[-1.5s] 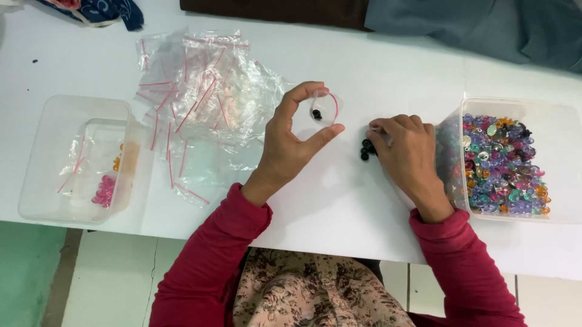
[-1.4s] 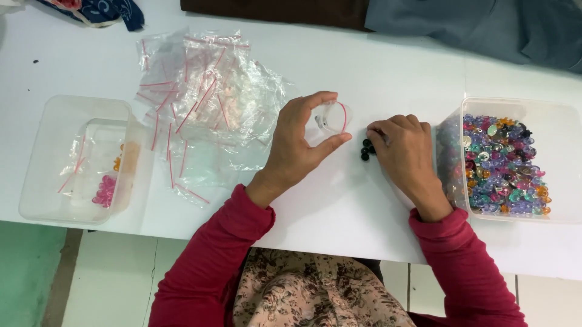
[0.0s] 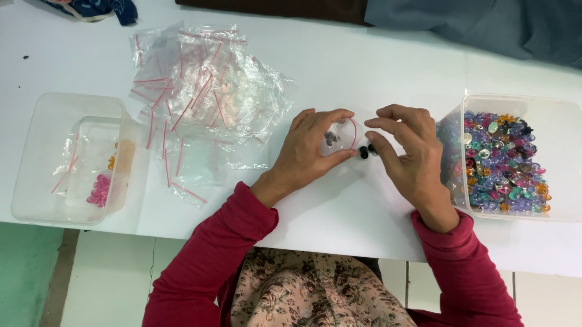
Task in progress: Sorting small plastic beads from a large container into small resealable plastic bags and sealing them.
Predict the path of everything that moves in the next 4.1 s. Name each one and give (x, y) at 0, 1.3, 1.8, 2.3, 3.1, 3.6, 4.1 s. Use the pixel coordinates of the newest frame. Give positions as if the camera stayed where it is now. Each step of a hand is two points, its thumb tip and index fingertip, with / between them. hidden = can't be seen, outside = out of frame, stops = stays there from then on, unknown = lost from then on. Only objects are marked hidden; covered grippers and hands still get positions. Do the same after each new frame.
small clear zip bag with black beads: (339, 135) (305, 96) (344, 141) (330, 123) (308, 101) (347, 143) (318, 105)
black bead: (371, 148) (371, 148) (371, 148) (371, 148) (373, 149) (375, 136) hidden
left hand: (355, 153)/(350, 113) (324, 111)/(300, 71) (361, 159)/(357, 121) (351, 140)/(338, 100) (327, 116)/(303, 77) (359, 160)/(359, 124) (336, 122)/(317, 82)
right hand: (369, 132)/(369, 123) (383, 139)/(381, 133) (367, 143)/(366, 136) (382, 158)/(382, 143) (375, 153)/(370, 141) (374, 141)/(371, 129) (372, 152)/(360, 147)

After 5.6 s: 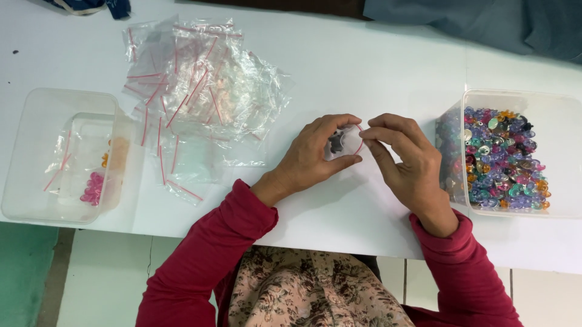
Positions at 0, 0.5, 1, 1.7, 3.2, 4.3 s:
small clear zip bag with black beads: (344, 140) (352, 167) (367, 142) (367, 136) (371, 130) (371, 129)
left hand: (359, 160)/(358, 120) (359, 183)/(375, 156) (342, 128)/(355, 111) (350, 149)/(347, 112) (359, 156)/(364, 133) (354, 143)/(352, 137)
right hand: (368, 138)/(364, 134) (374, 168)/(349, 146) (382, 144)/(391, 144) (379, 136)/(383, 132) (364, 144)/(363, 141) (367, 140)/(370, 132)

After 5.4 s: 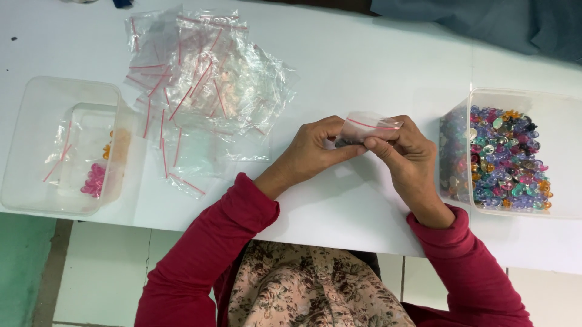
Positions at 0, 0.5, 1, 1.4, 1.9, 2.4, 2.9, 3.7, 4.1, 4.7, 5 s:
small clear zip bag with black beads: (366, 130) (366, 134) (374, 137) (377, 143) (357, 122) (364, 117) (373, 122) (370, 136) (367, 136) (363, 133) (364, 131)
left hand: (366, 152)/(366, 143) (367, 156)/(364, 148) (364, 162)/(365, 155) (368, 164)/(363, 162) (362, 138)/(364, 131) (359, 136)/(362, 123) (362, 144)/(364, 135) (364, 145)/(364, 139) (361, 144)/(361, 138) (355, 132)/(356, 126) (353, 129)/(354, 120)
right hand: (370, 138)/(370, 138) (364, 145)/(366, 140) (358, 145)/(359, 145) (350, 149)/(353, 144) (362, 140)/(364, 132) (378, 132)/(376, 126) (364, 139)/(365, 131) (366, 141)/(370, 134) (369, 138)/(376, 133) (390, 126)/(391, 119) (389, 125)/(392, 116)

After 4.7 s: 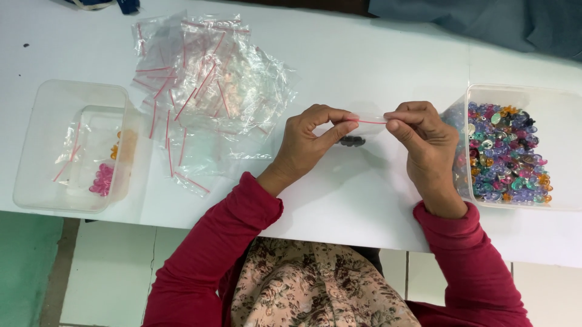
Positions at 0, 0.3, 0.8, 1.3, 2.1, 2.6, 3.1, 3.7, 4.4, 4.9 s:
small clear zip bag with black beads: (362, 128) (363, 126) (364, 125) (364, 128) (363, 134) (360, 133) (306, 121) (71, 118) (107, 122) (110, 114)
left hand: (354, 127)/(355, 121) (352, 123)/(353, 115) (353, 125)/(353, 121) (352, 129)/(352, 124) (354, 130)/(355, 126) (348, 122)/(349, 119) (255, 122)/(254, 123) outside (65, 141)/(63, 143) (65, 128)/(57, 124)
right hand: (388, 121)/(390, 114) (388, 119)/(390, 111) (387, 118)/(387, 114) (385, 126)/(383, 112) (345, 146)/(348, 138) (328, 152)/(330, 147) (309, 146)/(302, 130) (71, 138)/(62, 129) (106, 118)/(107, 130) (102, 114)/(91, 113)

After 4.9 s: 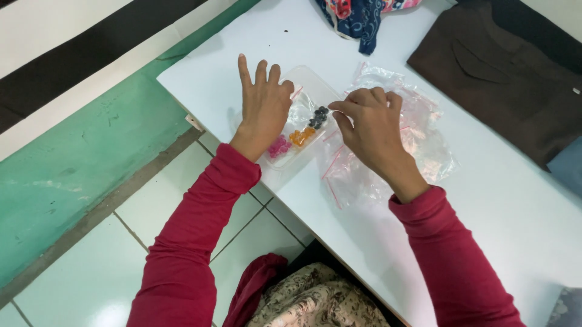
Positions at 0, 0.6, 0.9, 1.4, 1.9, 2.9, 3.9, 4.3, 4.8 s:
small clear zip bag with black beads: (311, 106) (297, 108) stops
translucent teal bead: hidden hidden hidden hidden hidden (543, 294) (508, 262) stops
translucent teal bead: hidden hidden hidden hidden hidden outside (533, 281) (509, 264) (509, 264)
left hand: (287, 100)/(285, 95) (553, 260)/(550, 247) outside outside outside (576, 310)/outside (561, 283)/(563, 276) outside outside
right hand: (338, 114)/(331, 108) outside outside outside outside outside outside/(580, 307) outside outside

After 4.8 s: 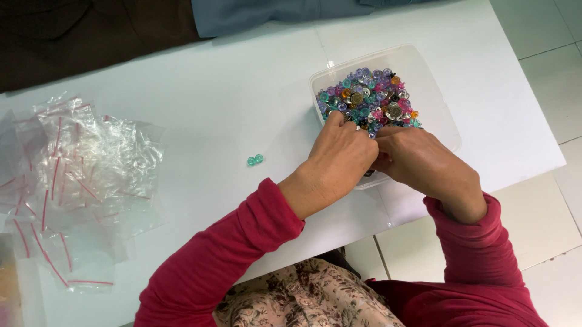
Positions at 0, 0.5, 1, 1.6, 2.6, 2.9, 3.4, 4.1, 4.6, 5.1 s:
translucent teal bead: hidden hidden (273, 174) (257, 165) (256, 157) stops
translucent teal bead: hidden hidden hidden hidden hidden hidden (287, 120) (251, 157) (245, 159) (245, 159)
translucent teal bead: hidden hidden hidden hidden hidden hidden (313, 118) (264, 160) stops
left hand: (351, 157)/(354, 162) (353, 147)/(351, 138) (256, 175)/(251, 163) (248, 174)/(244, 162) (342, 110)/(344, 116) (342, 108)/(347, 108) (283, 129)/(276, 117) (241, 156)/(244, 147) (339, 120)/(350, 131) (350, 101)/(352, 112)
right hand: (378, 164)/(381, 165) (366, 148)/(361, 131) (270, 181)/(259, 172) (258, 167)/(250, 161) (366, 117)/(361, 104) (366, 120)/(361, 105) (312, 125)/(304, 116) (264, 166)/(253, 158) (382, 106)/(368, 99) (378, 114)/(370, 104)

